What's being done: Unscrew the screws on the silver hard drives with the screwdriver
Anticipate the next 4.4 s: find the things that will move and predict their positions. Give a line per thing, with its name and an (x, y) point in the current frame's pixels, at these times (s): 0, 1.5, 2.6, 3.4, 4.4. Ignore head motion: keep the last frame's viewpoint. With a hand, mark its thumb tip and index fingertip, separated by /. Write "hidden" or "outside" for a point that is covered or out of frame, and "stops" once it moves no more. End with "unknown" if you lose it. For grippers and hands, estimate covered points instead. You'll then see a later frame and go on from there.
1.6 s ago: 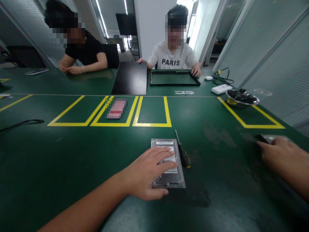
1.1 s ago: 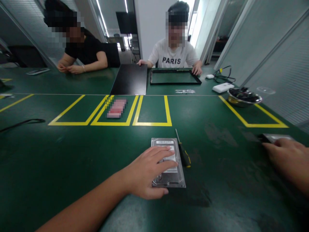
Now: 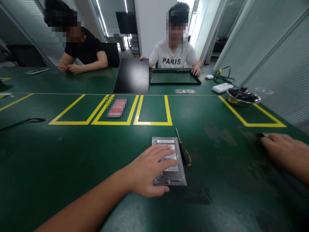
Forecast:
tiny metal screw: hidden hidden hidden (169, 159) (160, 151)
left hand: (166, 191)/(179, 164) (166, 191)/(179, 164) (166, 191)/(179, 164) (166, 163)/(169, 159) (158, 153)/(159, 153)
right hand: (270, 146)/(263, 145) (259, 143)/(258, 144) (241, 138)/(240, 139) (170, 156)/(171, 163) (169, 175)/(165, 161)

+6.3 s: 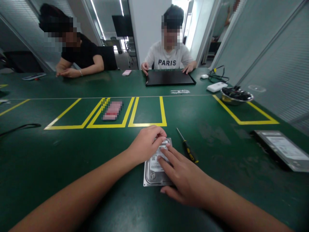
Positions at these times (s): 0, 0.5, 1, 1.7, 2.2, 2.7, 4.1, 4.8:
black and yellow screwdriver: (188, 148) (188, 148) (188, 148) (188, 148) (188, 148) (184, 141) (203, 118) (179, 121)
left hand: (164, 137)/(165, 139) (170, 136)/(171, 139) (169, 137)/(170, 140) (169, 139)/(170, 139) (169, 132)/(171, 132) (166, 148)/(169, 147) (172, 160)/(170, 158) (173, 161)/(176, 151)
right hand: (163, 192)/(158, 159) (161, 189)/(157, 159) (162, 189)/(158, 159) (162, 189)/(157, 159) (163, 189)/(157, 158) (176, 159)/(176, 161) (210, 107)/(204, 108) (177, 114)/(179, 112)

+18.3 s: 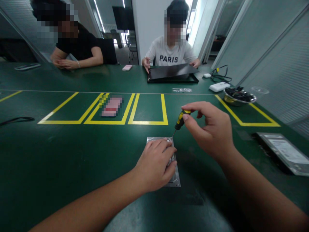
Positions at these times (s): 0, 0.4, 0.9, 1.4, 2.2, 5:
black and yellow screwdriver: (179, 124) (179, 123) (179, 123) (180, 124) (198, 120) (186, 148)
right hand: (187, 116)/(183, 110) (184, 117)/(182, 110) (187, 115)/(181, 112) (184, 116)/(183, 113) (203, 125)/(204, 116) (271, 155)/(259, 155)

